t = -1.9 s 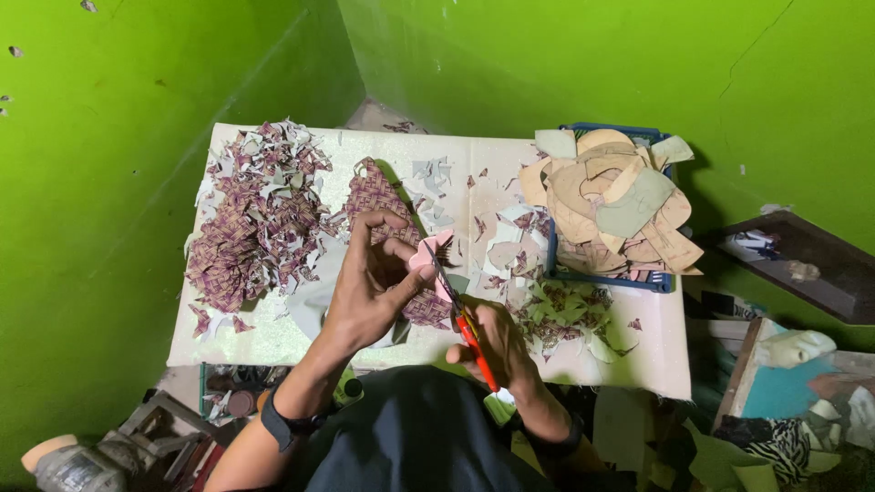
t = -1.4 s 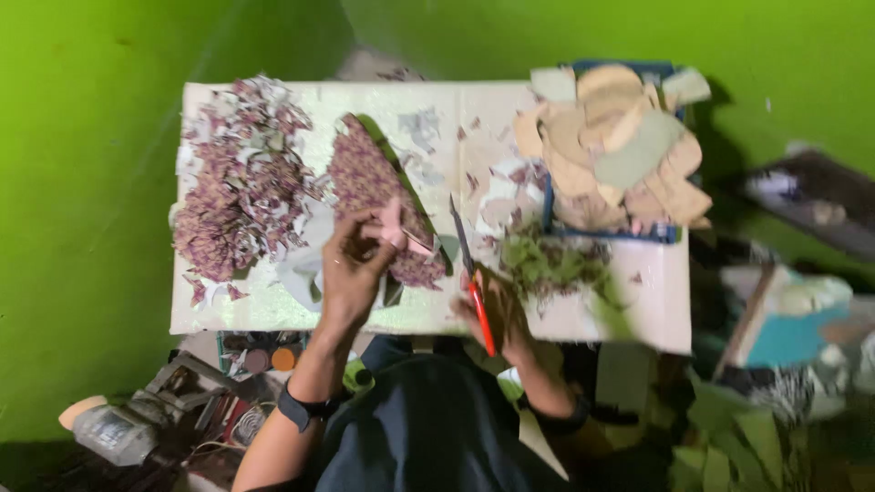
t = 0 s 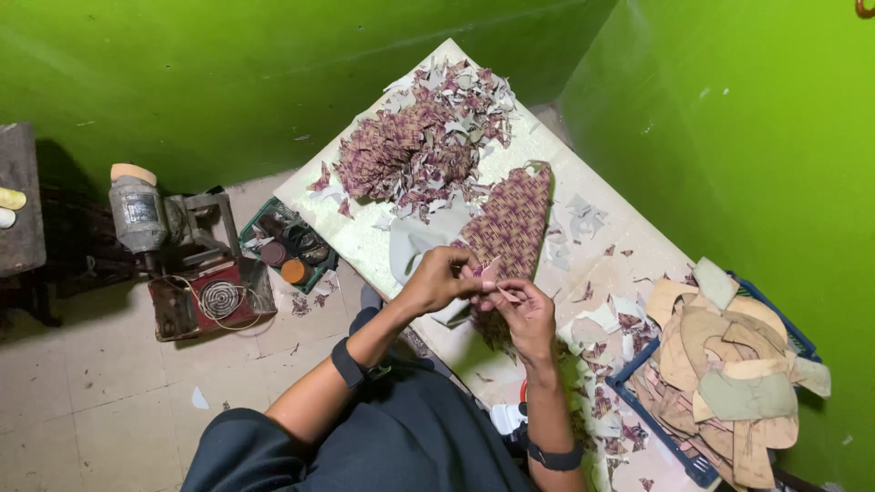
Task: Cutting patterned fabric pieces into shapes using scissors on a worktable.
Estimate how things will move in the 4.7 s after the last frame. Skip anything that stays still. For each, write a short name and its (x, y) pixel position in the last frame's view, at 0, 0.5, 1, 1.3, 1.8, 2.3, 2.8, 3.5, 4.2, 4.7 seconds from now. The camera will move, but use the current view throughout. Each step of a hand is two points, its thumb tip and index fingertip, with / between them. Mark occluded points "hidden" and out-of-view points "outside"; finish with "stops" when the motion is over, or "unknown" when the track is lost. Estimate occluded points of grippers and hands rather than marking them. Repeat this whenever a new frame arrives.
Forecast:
pink paper template: (491, 277) (437, 216) (484, 260) (512, 312) (532, 336) (612, 323) (612, 351) (600, 343) (588, 365) (589, 355)
large purple patterned fabric sheet: (509, 230) (509, 230) (509, 230) (509, 230) (530, 257) (557, 270) (562, 281) (546, 277) (558, 290) (557, 288)
small purple patterned fabric cutout: (476, 272) (403, 159) (399, 143) hidden hidden hidden hidden hidden hidden hidden
left hand: (490, 284)/(478, 282) (410, 158)/(412, 153) (411, 160)/(405, 140) (452, 235)/(456, 229) (504, 262)/(493, 261) (576, 269)/(587, 269) (586, 304)/(596, 288) (573, 289)/(582, 279) (569, 293)/(579, 299) (564, 279)/(578, 284)
right hand: (493, 296)/(495, 285) (440, 226)/(443, 227) (479, 270)/(483, 268) (508, 322)/(511, 324) (527, 347)/(530, 344) (609, 340)/(605, 329) (604, 369)/(609, 358) (601, 359)/(607, 349) (578, 367)/(585, 361) (588, 360)/(592, 356)

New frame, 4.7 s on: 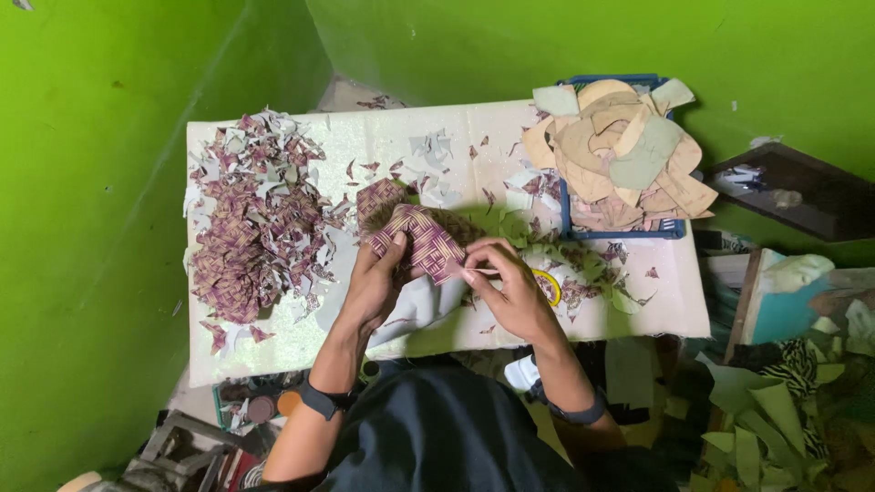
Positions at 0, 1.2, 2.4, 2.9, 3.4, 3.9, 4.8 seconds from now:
pink paper template: (465, 271) (437, 261) (442, 251) (449, 263) (448, 245) (447, 245) (416, 254)
large purple patterned fabric sheet: (421, 239) (395, 248) (421, 242) (411, 235) (421, 230) (408, 235) (416, 235)
left hand: (403, 234)/(419, 227) (389, 244)/(407, 236) (396, 227)/(408, 248) (375, 219)/(412, 233) (385, 230)/(396, 230) (360, 220)/(377, 212) (380, 223)/(408, 236)
right hand: (466, 275)/(469, 269) (437, 263)/(437, 253) (459, 260)/(459, 251) (461, 254)/(465, 251) (465, 239)/(468, 234) (470, 238)/(473, 232) (436, 251)/(440, 244)

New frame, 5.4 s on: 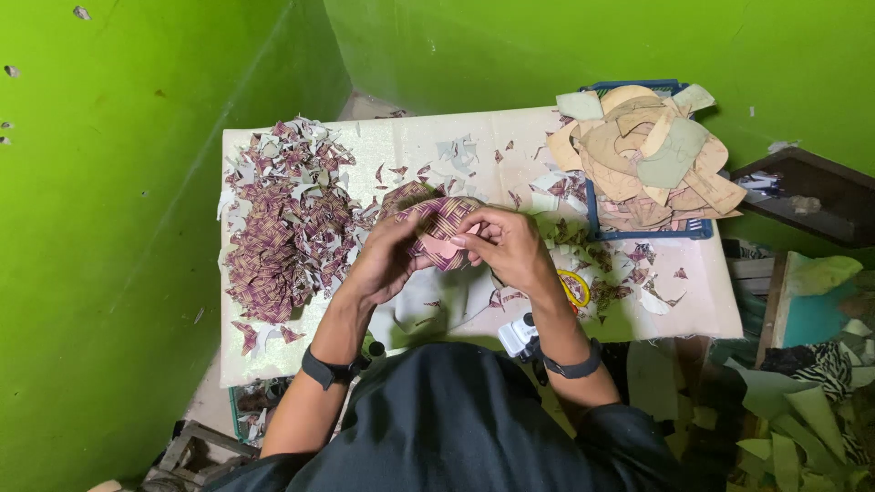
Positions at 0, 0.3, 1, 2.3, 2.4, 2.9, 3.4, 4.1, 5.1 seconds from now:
scissors with red and yellow handles: (571, 288) (571, 288) (571, 288) (549, 286) (550, 290) (569, 262) (510, 271) (505, 258) (508, 259)
pink paper template: (442, 245) (440, 232) (445, 233) (457, 222) (457, 222) (463, 201) (466, 198) (475, 206) (471, 206)
large purple patterned fabric sheet: (440, 217) (432, 210) (440, 213) (461, 207) (459, 204) (459, 179) (458, 172) (464, 178) (459, 180)
left hand: (421, 217)/(440, 209) (435, 234)/(436, 207) (443, 235)/(441, 213) (449, 229)/(443, 205) (446, 225)/(439, 202) (459, 207)/(450, 192) (460, 204)/(442, 189) (468, 211)/(457, 196) (462, 213)/(452, 198)
right hand: (458, 239)/(459, 233) (464, 227)/(474, 216) (462, 227)/(485, 221) (563, 301)/(568, 288) (548, 304)/(560, 298) (551, 295)/(555, 266) (503, 306)/(494, 280) (490, 300)/(501, 289) (503, 299)/(494, 296)

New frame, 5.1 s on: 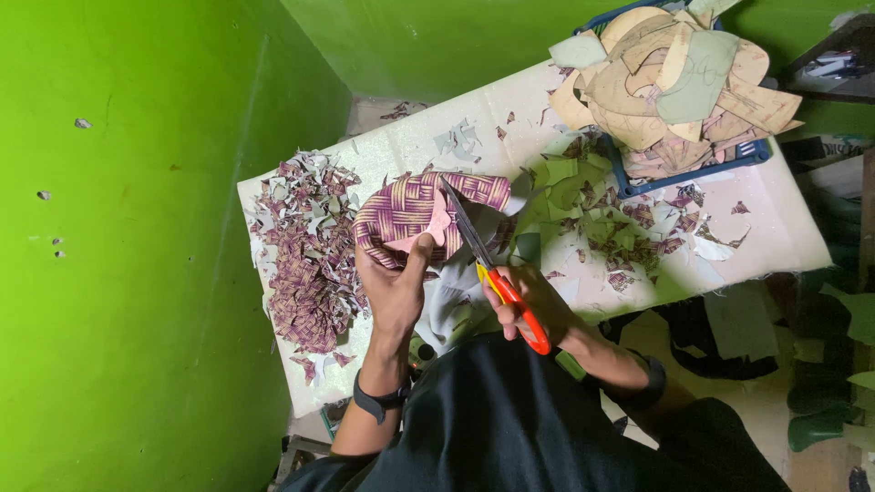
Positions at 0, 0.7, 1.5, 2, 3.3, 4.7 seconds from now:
scissors with red and yellow handles: (488, 269) (497, 275) (503, 274) (510, 281) (536, 313) (531, 316)
pink paper template: (435, 225) (435, 239) (441, 247) (429, 255) (430, 331) (447, 335)
large purple patterned fabric sheet: (414, 202) (416, 214) (419, 220) (413, 223) (444, 282) (451, 281)
left hand: (427, 235)/(413, 222) (424, 246)/(413, 222) (430, 252)/(419, 224) (414, 257)/(403, 229) (414, 333)/(434, 303) (430, 341)/(435, 318)
right hand: (492, 313)/(495, 301) (513, 316)/(514, 311) (529, 312)/(499, 307) (529, 314)/(529, 317) (566, 357)/(557, 305) (569, 370)/(544, 321)

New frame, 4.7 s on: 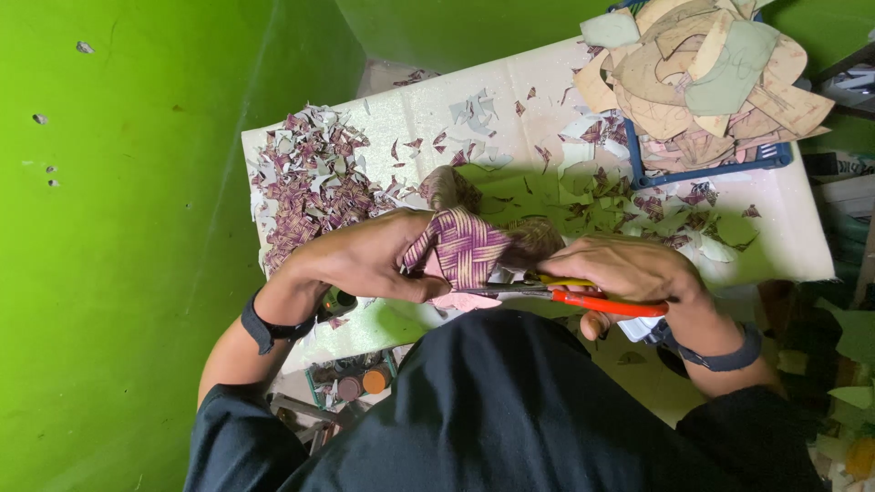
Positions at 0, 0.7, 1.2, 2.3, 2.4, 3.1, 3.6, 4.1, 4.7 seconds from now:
scissors with red and yellow handles: (544, 290) (541, 285) (538, 287) (535, 282) (535, 280) (532, 283) (527, 284) (527, 277) (523, 275)
pink paper template: (458, 298) (462, 297) (464, 302) (468, 299) (470, 296) (476, 295) (472, 291) (479, 272) (497, 266)
large purple patterned fabric sheet: (468, 243) (466, 241) (465, 245) (464, 239) (464, 235) (466, 234) (461, 230) (465, 212) (488, 201)
left hand: (440, 302)/(447, 280) (441, 297)/(458, 267) (443, 303)/(457, 271) (448, 301)/(469, 262) (450, 299)/(473, 256) (458, 300)/(473, 253) (448, 298)/(468, 254) (463, 278)/(478, 222) (480, 275)/(491, 216)
right hand: (580, 346)/(555, 297) (575, 343)/(574, 290) (581, 351)/(572, 289) (584, 354)/(568, 285) (581, 355)/(568, 284) (576, 351)/(565, 288) (580, 346)/(539, 265) (578, 338)/(534, 267) (586, 304)/(551, 261)

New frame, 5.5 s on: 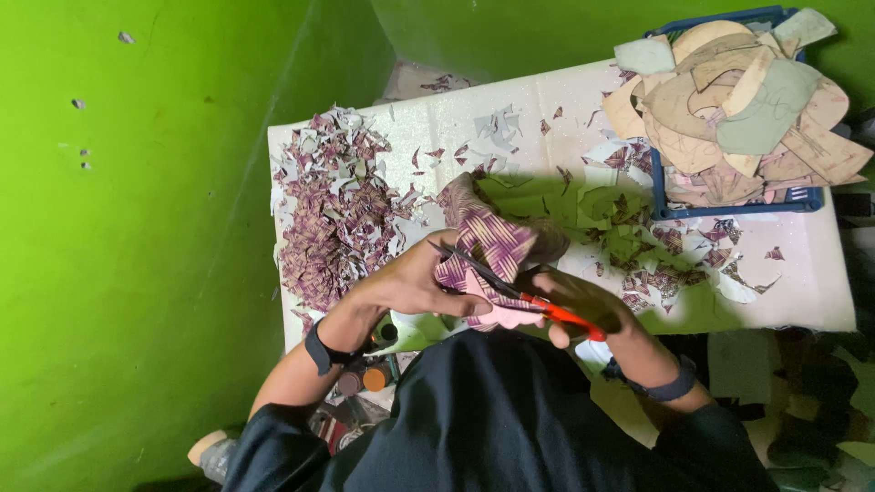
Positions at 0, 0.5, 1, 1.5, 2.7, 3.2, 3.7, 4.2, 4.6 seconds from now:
scissors with red and yellow handles: (521, 297) (531, 303) (507, 297) (488, 324) (492, 244) (470, 270) (405, 322) (367, 341) (363, 342)
pink paper template: (495, 312) (451, 351) (446, 338) (426, 354) (413, 272) (377, 300) (350, 357) (316, 348) (318, 344)
large purple patterned fabric sheet: (492, 241) (482, 268) (470, 276) (420, 320) (285, 490) stops
small purple patterned fabric cutout: hidden (442, 317) (433, 315) (417, 329) (372, 262) (364, 303) (347, 341) (324, 357) (326, 350)
left hand: (477, 308)/(494, 252) (442, 337)/(487, 292) (434, 327)/(459, 301) (419, 345)/(448, 315) (390, 298)/(333, 221) (352, 319)/(296, 248) (311, 353)/(323, 316) (318, 356)/(322, 338) (321, 350)/(323, 331)
right hand: (595, 331)/(551, 293) (603, 317)/(552, 289) (586, 334)/(512, 296) (552, 359)/(484, 325) (450, 296)/(463, 270) (410, 291)/(433, 282) (362, 336)/(378, 336) (328, 350)/(344, 352) (324, 344)/(343, 348)

